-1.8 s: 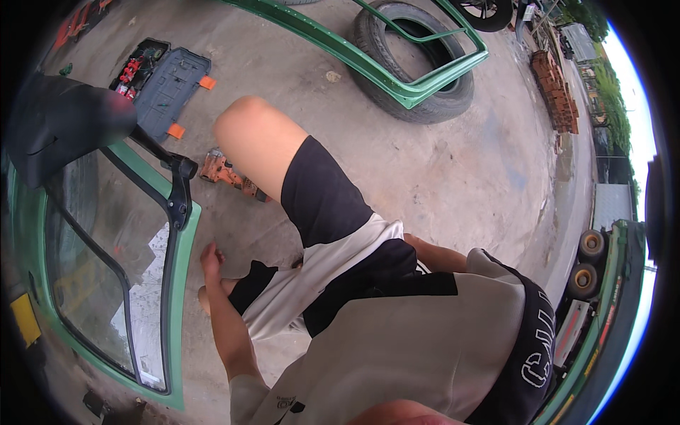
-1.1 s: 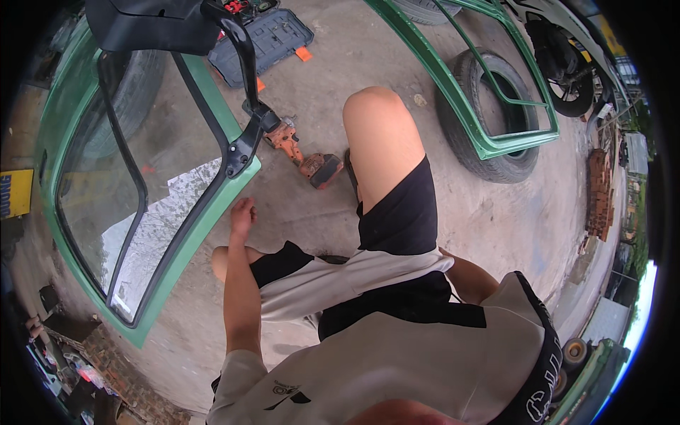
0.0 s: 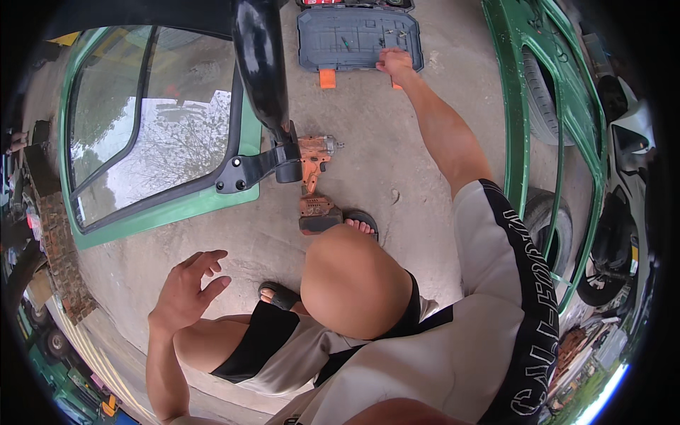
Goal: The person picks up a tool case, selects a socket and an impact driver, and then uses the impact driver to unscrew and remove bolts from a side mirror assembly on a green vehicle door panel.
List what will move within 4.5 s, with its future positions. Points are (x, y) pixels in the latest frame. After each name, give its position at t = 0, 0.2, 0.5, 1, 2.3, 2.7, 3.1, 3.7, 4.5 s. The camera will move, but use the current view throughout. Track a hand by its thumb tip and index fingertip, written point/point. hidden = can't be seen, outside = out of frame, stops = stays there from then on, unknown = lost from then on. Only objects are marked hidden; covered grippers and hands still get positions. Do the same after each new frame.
black side mirror with curved arm: (255, 32) (255, 32) (255, 32) (255, 32) (255, 32) outside outside (262, 67) (254, 3)
left hand: (232, 282)/(229, 256) (235, 287)/(233, 253) (243, 293)/(244, 260) (261, 254)/(264, 229) (254, 268)/(260, 239) (248, 193)/(237, 152) (272, 178)/(254, 148) (269, 179)/(247, 147) (265, 182)/(246, 151)
right hand: (384, 52)/(384, 51) (391, 49)/(387, 43) (403, 53)/(396, 45) (409, 42)/(411, 37) (306, 90)/(315, 85) (280, 97)/(250, 65) outside/(227, 38) (104, 1)/(149, 63) (139, 31)/(171, 66)

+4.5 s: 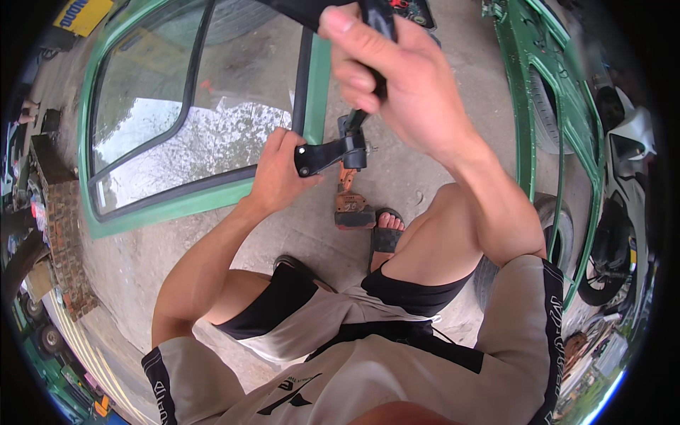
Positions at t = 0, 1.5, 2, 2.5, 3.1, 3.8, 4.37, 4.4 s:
black side mirror with curved arm: (374, 21) outside stops
long silver socket extension with bit: hidden hidden hidden (425, 20) (403, 88) (369, 194) (298, 113) (296, 115)
left hand: (317, 176)/(303, 145) (310, 180)/(304, 143) (239, 287)/(226, 288) (257, 284)/(250, 282) (232, 123)/(231, 114) (304, 171)/(315, 127) (308, 129)/(313, 115) (303, 120)/(307, 109)
right hand: (335, 9)/(335, 47) (404, 54)/(406, 58) (400, 21)/(402, 19) (431, 14)/(432, 19) (430, 85)/(419, 87) (364, 215)/(395, 177) (438, 49)/(426, 42) (502, 43)/(471, 32)

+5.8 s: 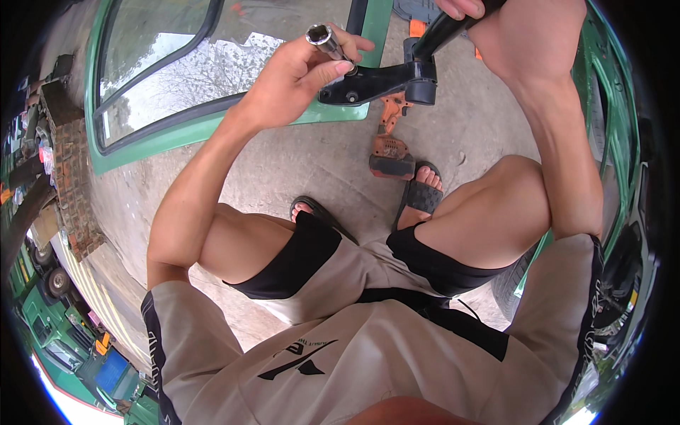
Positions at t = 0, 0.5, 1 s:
black side mirror with curved arm: (459, 16) (462, 19) outside
long silver socket extension with bit: (333, 49) (325, 42) (361, 83)
left hand: (346, 66)/(352, 60) (344, 58)/(341, 50) (383, 101)/(370, 102)

